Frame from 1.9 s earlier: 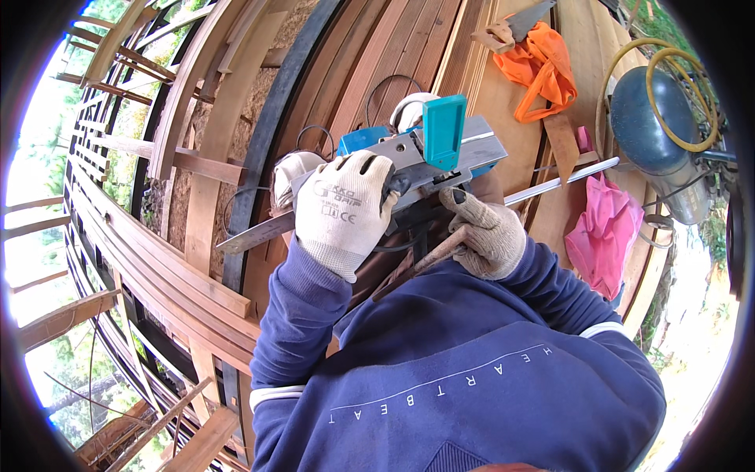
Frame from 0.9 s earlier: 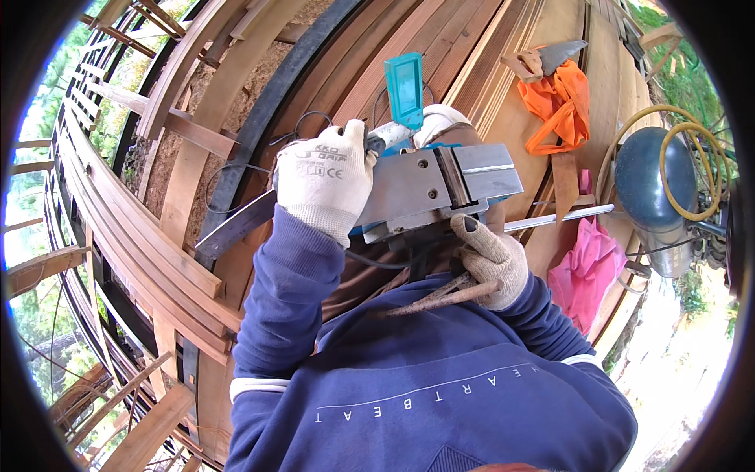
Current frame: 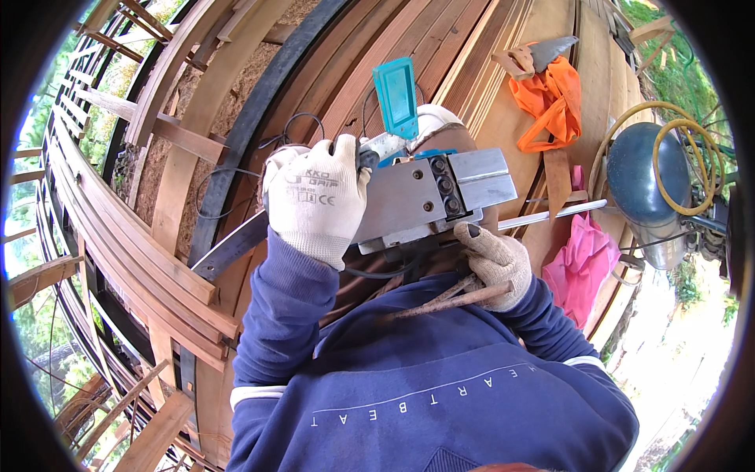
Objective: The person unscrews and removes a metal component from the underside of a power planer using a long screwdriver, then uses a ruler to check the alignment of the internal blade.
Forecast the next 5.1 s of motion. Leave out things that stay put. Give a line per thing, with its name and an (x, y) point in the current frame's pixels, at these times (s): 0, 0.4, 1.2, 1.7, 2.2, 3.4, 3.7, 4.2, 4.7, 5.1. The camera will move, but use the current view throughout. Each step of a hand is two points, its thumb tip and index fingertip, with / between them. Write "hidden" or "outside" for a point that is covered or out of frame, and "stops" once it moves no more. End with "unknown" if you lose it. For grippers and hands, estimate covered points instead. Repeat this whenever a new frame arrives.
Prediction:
blue power planer with metal sole: (413, 198) (413, 205) (415, 210) (412, 210) (411, 209) (422, 202) (425, 202) (439, 199) (421, 196) (410, 197)
steel square ruler with teal handle: (363, 152) (361, 165) (370, 177) (370, 179) (371, 175) (409, 87) (412, 102) (420, 114) (405, 136) (368, 129)
rusty long T-handle socket driver: (454, 295) (534, 242) (513, 246) (513, 277) (513, 277) (513, 277) (513, 277) (513, 277) (513, 277) (518, 255)
left hand: (353, 174)/(342, 152) (350, 183)/(341, 154) (356, 198)/(348, 166) (364, 195)/(354, 166) (368, 195)/(357, 167) (421, 168)/(428, 149) (425, 169)/(430, 153) (418, 139)/(435, 72) (393, 160)/(375, 116) (365, 154)/(337, 116)
right hand: (458, 284)/(475, 264) (526, 246)/(523, 233) (513, 265)/(516, 264) (488, 204)/(484, 169) (477, 186)/(480, 139) (506, 100)/(500, 87) (506, 102)/(497, 90) (506, 112)/(500, 92) (530, 223)/(536, 211) (516, 266)/(517, 263)

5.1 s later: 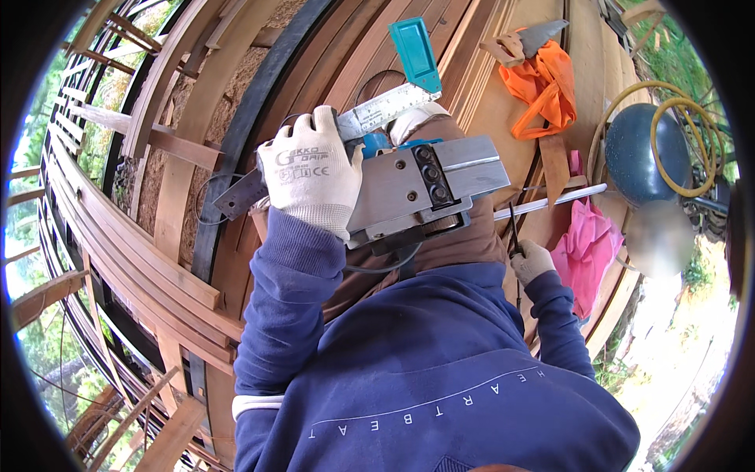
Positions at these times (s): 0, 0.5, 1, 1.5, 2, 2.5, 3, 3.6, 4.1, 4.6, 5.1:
steel square ruler with teal handle: (352, 124) (352, 130) (364, 133) stops
rusty long T-handle socket driver: (516, 242) (617, 197) (455, 277) (358, 339) (348, 335) (310, 346) (275, 375) (206, 422) (222, 420) (248, 399) (248, 410)
left hand: (351, 149)/(320, 113) (355, 154)/(329, 122) (362, 158)/(342, 133) stops
right hand: (516, 253)/(517, 250) (642, 205)/(644, 150) (567, 173)/(556, 107) (571, 176)/(533, 131) (564, 165)/(531, 118) (549, 159)/(520, 116) (541, 165)/(517, 119) (539, 172)/(513, 123) (534, 171)/(518, 122) (532, 175)/(520, 119) (538, 174)/(522, 118)

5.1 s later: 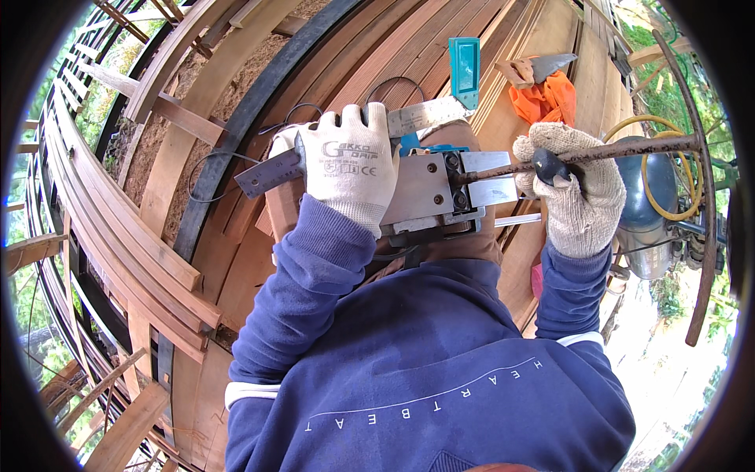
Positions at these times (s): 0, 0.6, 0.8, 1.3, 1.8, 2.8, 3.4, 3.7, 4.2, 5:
rusty long T-handle socket driver: (583, 155) (591, 181) (591, 179) (589, 178) (586, 178) (592, 168) (583, 135) (579, 131) (578, 127) (577, 124)
right hand: (559, 170)/(546, 126) (591, 198)/(572, 142) (597, 195)/(568, 141) (569, 197)/(558, 155) (563, 201)/(545, 151) (590, 177)/(569, 134) (557, 143)/(553, 105) (552, 141)/(547, 106) (553, 139)/(547, 95) (548, 136)/(540, 99)

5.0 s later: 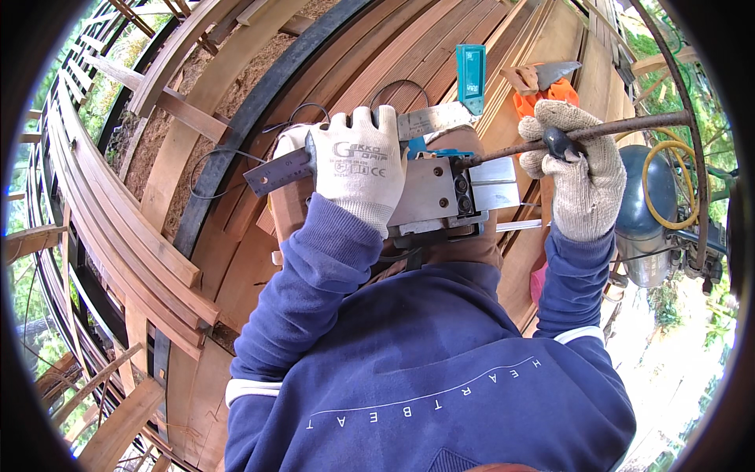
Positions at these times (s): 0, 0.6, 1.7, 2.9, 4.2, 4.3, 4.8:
rusty long T-handle socket driver: (583, 133) (581, 136) (576, 132) (586, 147) (583, 173) (580, 168) (569, 218)
left hand: (396, 148)/(382, 123) (395, 148)/(382, 122) (394, 149)/(381, 120) (393, 148)/(380, 118) (398, 145)/(383, 117) (399, 148)/(384, 119) (374, 149)/(362, 108)
right hand: (554, 143)/(547, 107) (557, 148)/(547, 109) (549, 144)/(548, 104) (569, 153)/(549, 119) (580, 184)/(557, 140) (566, 183)/(560, 138) (575, 222)/(568, 198)

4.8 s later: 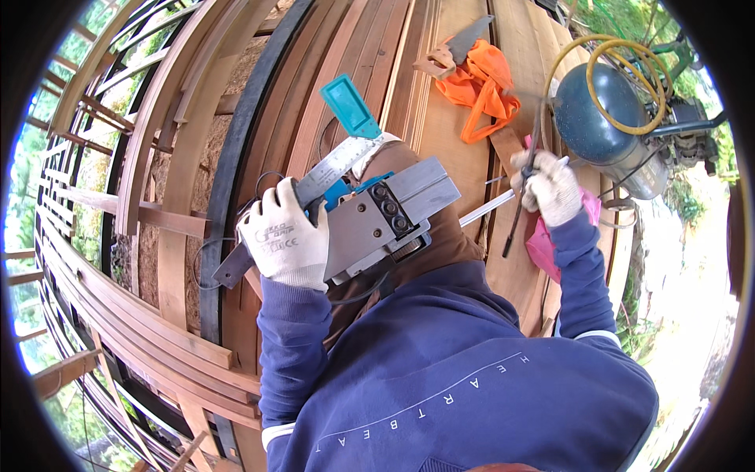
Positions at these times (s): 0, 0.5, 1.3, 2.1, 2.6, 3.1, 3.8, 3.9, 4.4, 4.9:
blue power planer with metal sole: (366, 227) (364, 227) (350, 217) stops
steel square ruler with teal handle: (313, 185) (328, 184) (314, 189) stops
rusty long T-handle socket driver: (525, 183) (505, 260) (484, 220) stops
left hand: (312, 208)/(286, 180) (319, 212)/(296, 178) (306, 210)/(295, 177) (291, 208)/(289, 189) stops
right hand: (535, 182)/(518, 163) (505, 273)/(499, 271) (424, 250)/(404, 218) (418, 247)/(389, 224) (420, 247)/(395, 216) (419, 247)/(393, 218) unknown

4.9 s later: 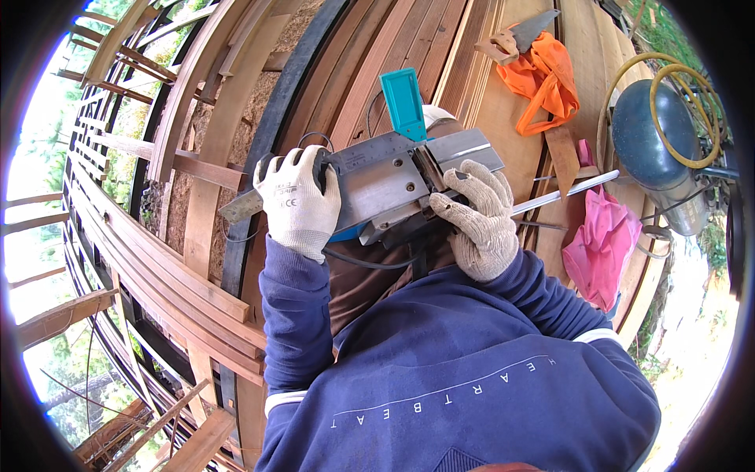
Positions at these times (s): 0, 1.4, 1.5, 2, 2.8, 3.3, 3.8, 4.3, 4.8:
left hand: (327, 169)/(322, 154) (326, 169)/(322, 154) (326, 169)/(322, 154) (327, 170)/(323, 155) (326, 169)/(327, 156) (323, 158)/(322, 146) stops
right hand: (460, 231)/(436, 202) (460, 230)/(439, 202) (460, 229)/(438, 201) (460, 230)/(438, 201) (460, 230)/(440, 200) (456, 216)/(433, 187) stops

